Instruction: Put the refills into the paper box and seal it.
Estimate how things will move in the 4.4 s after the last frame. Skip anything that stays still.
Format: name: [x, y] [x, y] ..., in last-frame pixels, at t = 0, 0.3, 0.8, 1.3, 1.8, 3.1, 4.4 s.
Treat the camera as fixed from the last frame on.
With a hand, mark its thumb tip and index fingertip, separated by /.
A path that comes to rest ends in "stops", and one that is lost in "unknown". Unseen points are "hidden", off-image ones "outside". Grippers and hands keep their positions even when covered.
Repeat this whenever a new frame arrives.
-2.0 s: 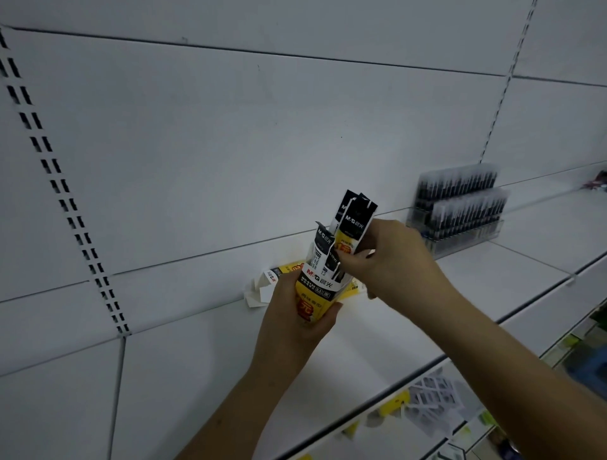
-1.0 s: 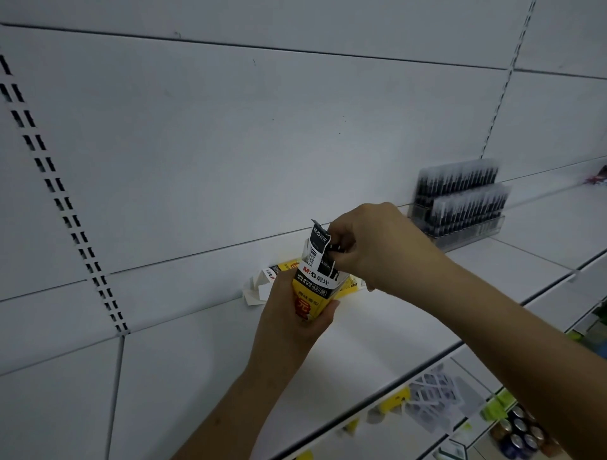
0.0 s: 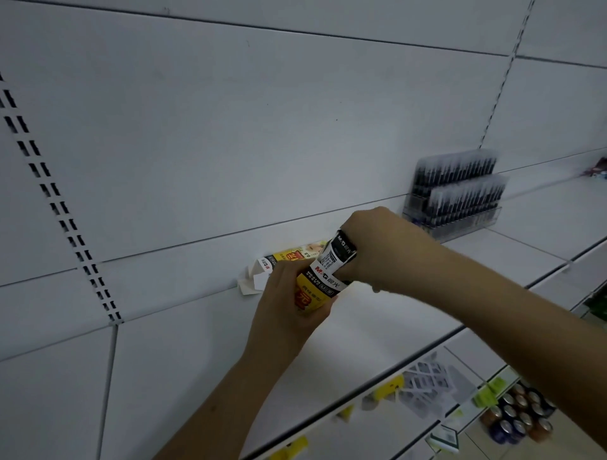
yellow and white paper box: [320, 282] [322, 281] [323, 280] [319, 282] [323, 294] [306, 287] [290, 281]
bunch of packaged pen refills: hidden hidden hidden hidden hidden [306, 248] [286, 243]
left hand: [334, 298]/[314, 266] [332, 297]/[314, 265] [334, 296]/[312, 262] [329, 298]/[309, 262] [326, 308]/[316, 268] [312, 241]/[319, 215] [283, 212]/[289, 194]
right hand: [338, 262]/[349, 259] [337, 256]/[342, 255] [334, 249]/[341, 252] [330, 253]/[333, 261] [336, 269]/[341, 272] [327, 216]/[324, 234] [307, 210]/[303, 217]

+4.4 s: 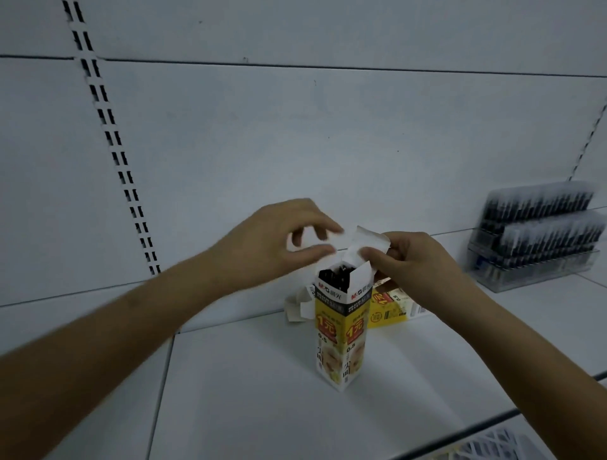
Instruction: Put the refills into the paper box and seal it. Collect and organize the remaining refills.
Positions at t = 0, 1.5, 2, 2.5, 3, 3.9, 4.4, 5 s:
yellow and white paper box: [341, 327] [332, 315] [363, 323] [373, 321] [376, 342] [319, 386] hidden hidden
left hand: [337, 249]/[344, 230] [370, 316]/[345, 297] [376, 324]/[360, 297] [382, 355]/[361, 304] [355, 346]/[348, 307] outside/[140, 428] outside outside
right hand: [362, 246]/[356, 253] [322, 289]/[321, 251] [363, 297]/[360, 246] [353, 312]/[370, 282] [385, 340]/[387, 296] [126, 311]/[137, 282] outside outside

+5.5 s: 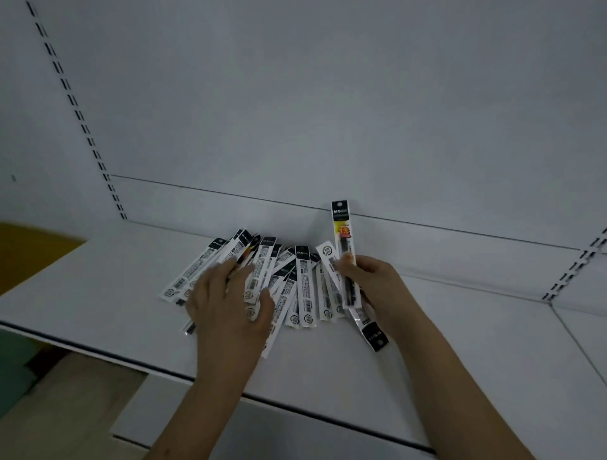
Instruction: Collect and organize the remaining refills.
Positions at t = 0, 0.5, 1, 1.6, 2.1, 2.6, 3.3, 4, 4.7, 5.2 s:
bunch of packaged pen refills: [345, 254] [344, 245] [364, 250] [337, 272] [345, 263] [336, 257] [346, 267] [428, 250] [386, 277] [374, 285]
left hand: [266, 288]/[256, 268] [298, 250]/[302, 254] [352, 305]/[347, 274] [282, 301]/[270, 281] [293, 305]/[275, 282] [285, 299]/[275, 281] [285, 304]/[275, 283] [328, 281]/[332, 261] [420, 253]/[405, 254] [402, 269]/[394, 274]
right hand: [340, 257]/[329, 268] [340, 252]/[332, 258] [347, 249]/[348, 258] [336, 292]/[352, 286] [345, 273]/[352, 277] [334, 281]/[342, 278] [354, 286]/[361, 281] [390, 258]/[394, 260] [351, 316]/[367, 298] [367, 328]/[379, 333]

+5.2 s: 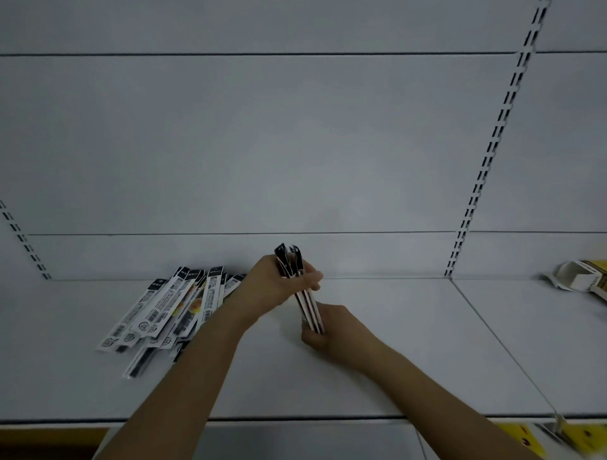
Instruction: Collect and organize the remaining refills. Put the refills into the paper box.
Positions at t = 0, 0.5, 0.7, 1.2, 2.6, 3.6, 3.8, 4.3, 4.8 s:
bunch of packaged pen refills: [302, 289] [362, 289] [435, 295] outside outside outside outside outside outside
left hand: [319, 270]/[316, 276] [379, 272]/[376, 284] [450, 283]/[442, 268] [598, 324]/[599, 314] outside outside outside outside outside
right hand: [304, 329]/[315, 330] [378, 318]/[384, 319] [443, 319]/[448, 314] outside outside outside outside outside outside

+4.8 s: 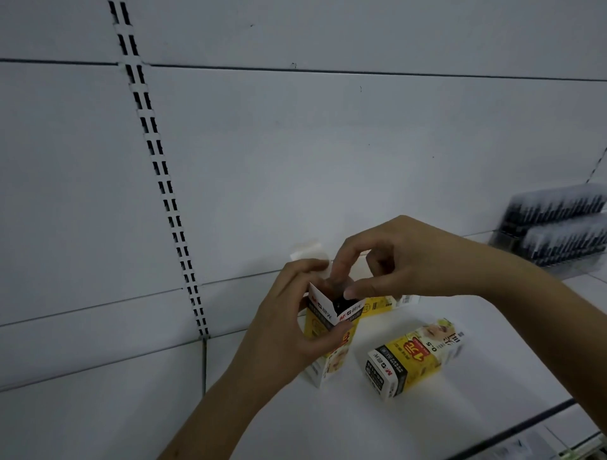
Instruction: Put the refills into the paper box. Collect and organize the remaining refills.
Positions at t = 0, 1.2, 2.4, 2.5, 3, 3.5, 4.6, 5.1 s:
yellow and white paper box: [330, 332] [292, 334] [255, 344] stops
bunch of packaged pen refills: [341, 302] [266, 345] hidden hidden hidden hidden hidden hidden
left hand: [352, 321]/[337, 279] [271, 356]/[269, 311] outside outside outside outside outside outside
right hand: [346, 291]/[337, 280] [294, 364]/[266, 308] outside outside outside outside outside outside

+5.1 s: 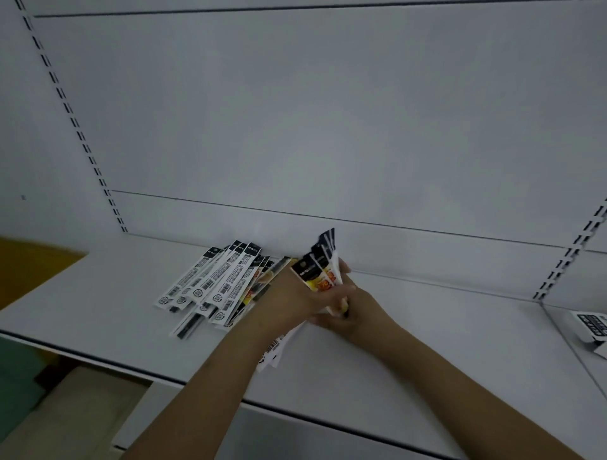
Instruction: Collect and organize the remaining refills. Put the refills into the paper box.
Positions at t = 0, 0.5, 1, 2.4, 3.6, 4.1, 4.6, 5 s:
yellow and white paper box: [593, 329] [593, 329] [593, 329] [593, 329] outside outside outside outside
bunch of packaged pen refills: [324, 275] [322, 265] [334, 275] outside outside hidden outside outside
left hand: [348, 288]/[347, 275] [346, 255]/[329, 260] [356, 280]/[356, 256] [587, 346]/[604, 297] outside outside outside outside
right hand: [310, 315]/[315, 265] [317, 309]/[323, 294] [327, 311]/[336, 310] outside outside outside outside outside

